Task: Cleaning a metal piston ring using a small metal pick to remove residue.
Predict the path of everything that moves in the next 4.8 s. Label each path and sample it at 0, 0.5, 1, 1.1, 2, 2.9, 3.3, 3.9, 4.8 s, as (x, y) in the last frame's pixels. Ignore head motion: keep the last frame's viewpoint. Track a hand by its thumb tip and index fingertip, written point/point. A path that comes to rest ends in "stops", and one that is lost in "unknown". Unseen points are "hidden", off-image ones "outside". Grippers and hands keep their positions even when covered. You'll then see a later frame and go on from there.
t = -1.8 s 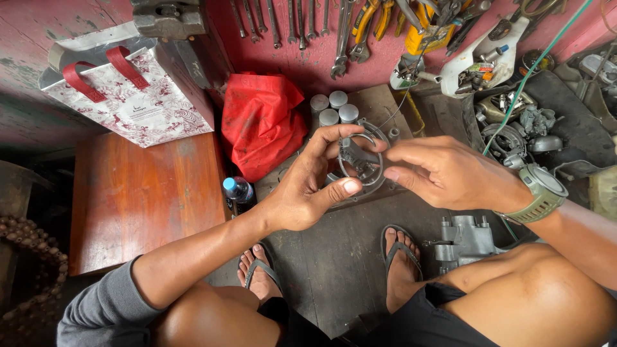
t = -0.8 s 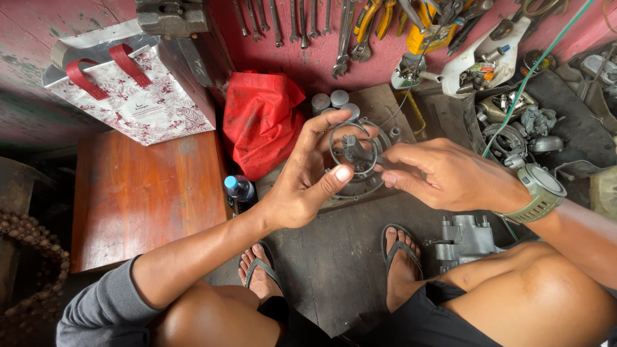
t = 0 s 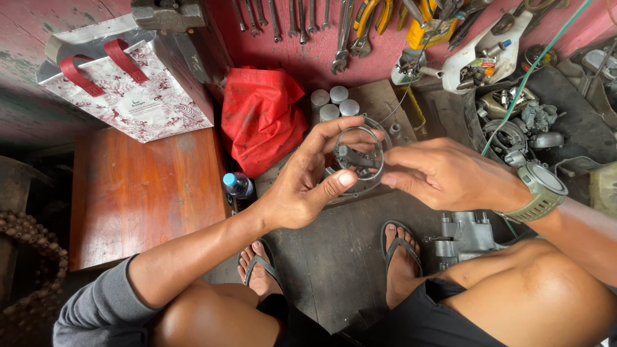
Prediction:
dark gray cleaning pick: (362, 159) (366, 147) (364, 149) (363, 161) (366, 156) (369, 149) (366, 156) (367, 153) (363, 156)
left hand: (351, 179)/(360, 123) (364, 171)/(363, 109) (368, 181)/(356, 122) (365, 188)/(354, 129) (359, 179)/(368, 117) (354, 169)/(368, 120) (354, 169)/(369, 115) (352, 169)/(369, 112) (357, 177)/(361, 124)
right hand: (385, 181)/(387, 176) (388, 170)/(389, 169) (387, 170)/(380, 165) (386, 180)/(369, 166) (387, 176)/(372, 164) (389, 170)/(408, 170) (386, 176)/(398, 173) (385, 172)/(403, 173) (384, 175)/(395, 172)

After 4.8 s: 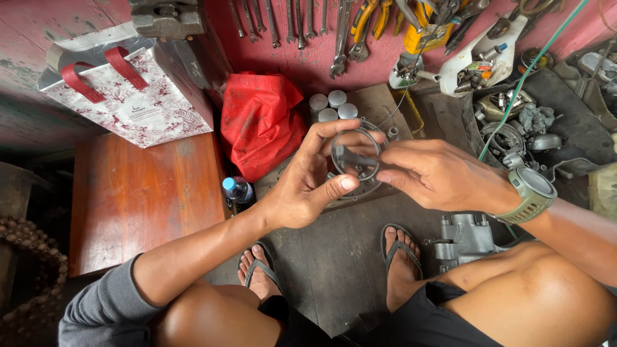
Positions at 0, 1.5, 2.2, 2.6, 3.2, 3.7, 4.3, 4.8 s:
right hand: (381, 178)/(392, 175) (381, 185)/(390, 180) (379, 179)/(399, 180) (379, 180)/(385, 177) (378, 183)/(376, 177) (378, 181)/(386, 178) (379, 175)/(402, 175) (382, 173)/(405, 176)

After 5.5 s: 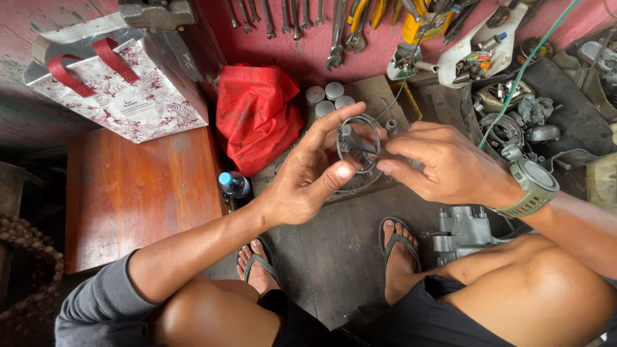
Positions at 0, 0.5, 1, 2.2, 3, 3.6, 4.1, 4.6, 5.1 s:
metal piston ring: (359, 145) (359, 147) (357, 144) (352, 156) (355, 156) (349, 142) (350, 151) (349, 145) (349, 140)
dark gray cleaning pick: (364, 146) (365, 146) (363, 155) (356, 149) (357, 156) (368, 154) (362, 157) (367, 162) (368, 163)
left hand: (353, 167)/(361, 108) (355, 177)/(362, 104) (355, 177)/(353, 111) (352, 189)/(349, 128) (357, 175)/(364, 117) (344, 159)/(355, 114) (350, 169)/(360, 129) (345, 157)/(356, 133) (346, 159)/(359, 120)
right hand: (381, 164)/(406, 167) (380, 163)/(407, 170) (378, 169)/(393, 168) (381, 162)/(387, 154) (393, 158)/(378, 142) (390, 160)/(372, 144) (391, 164)/(374, 147) (391, 169)/(372, 153) (390, 172)/(372, 154)

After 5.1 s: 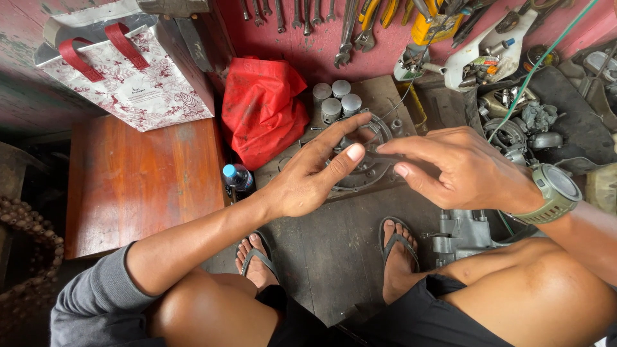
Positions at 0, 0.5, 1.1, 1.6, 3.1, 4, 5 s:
metal piston ring: (361, 135) (369, 145) (371, 148) (370, 146) (366, 144) (361, 142) (356, 140)
dark gray cleaning pick: (377, 159) (367, 156) (364, 161) (366, 157) (375, 161) stops
left hand: (357, 152)/(370, 116) (367, 166)/(377, 131) (365, 176)/(376, 128) (365, 175)/(375, 124) (358, 168)/(371, 122) (355, 166)/(368, 122) (349, 161)/(367, 121)

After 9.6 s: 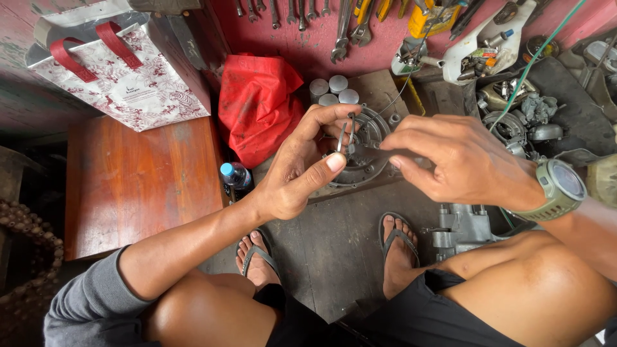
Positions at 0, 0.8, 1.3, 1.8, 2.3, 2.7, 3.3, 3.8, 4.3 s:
dark gray cleaning pick: (371, 153) (371, 165) (370, 161) (369, 158) (371, 166) (371, 168) (371, 168) (371, 159) (370, 160)
right hand: (392, 158)/(385, 145) (389, 176)/(381, 160) (391, 169)/(384, 156) (391, 164)/(383, 149) (389, 173)/(387, 165) (384, 174)/(389, 167) (385, 178)/(388, 169) (389, 167)/(394, 161) (388, 166)/(394, 163)

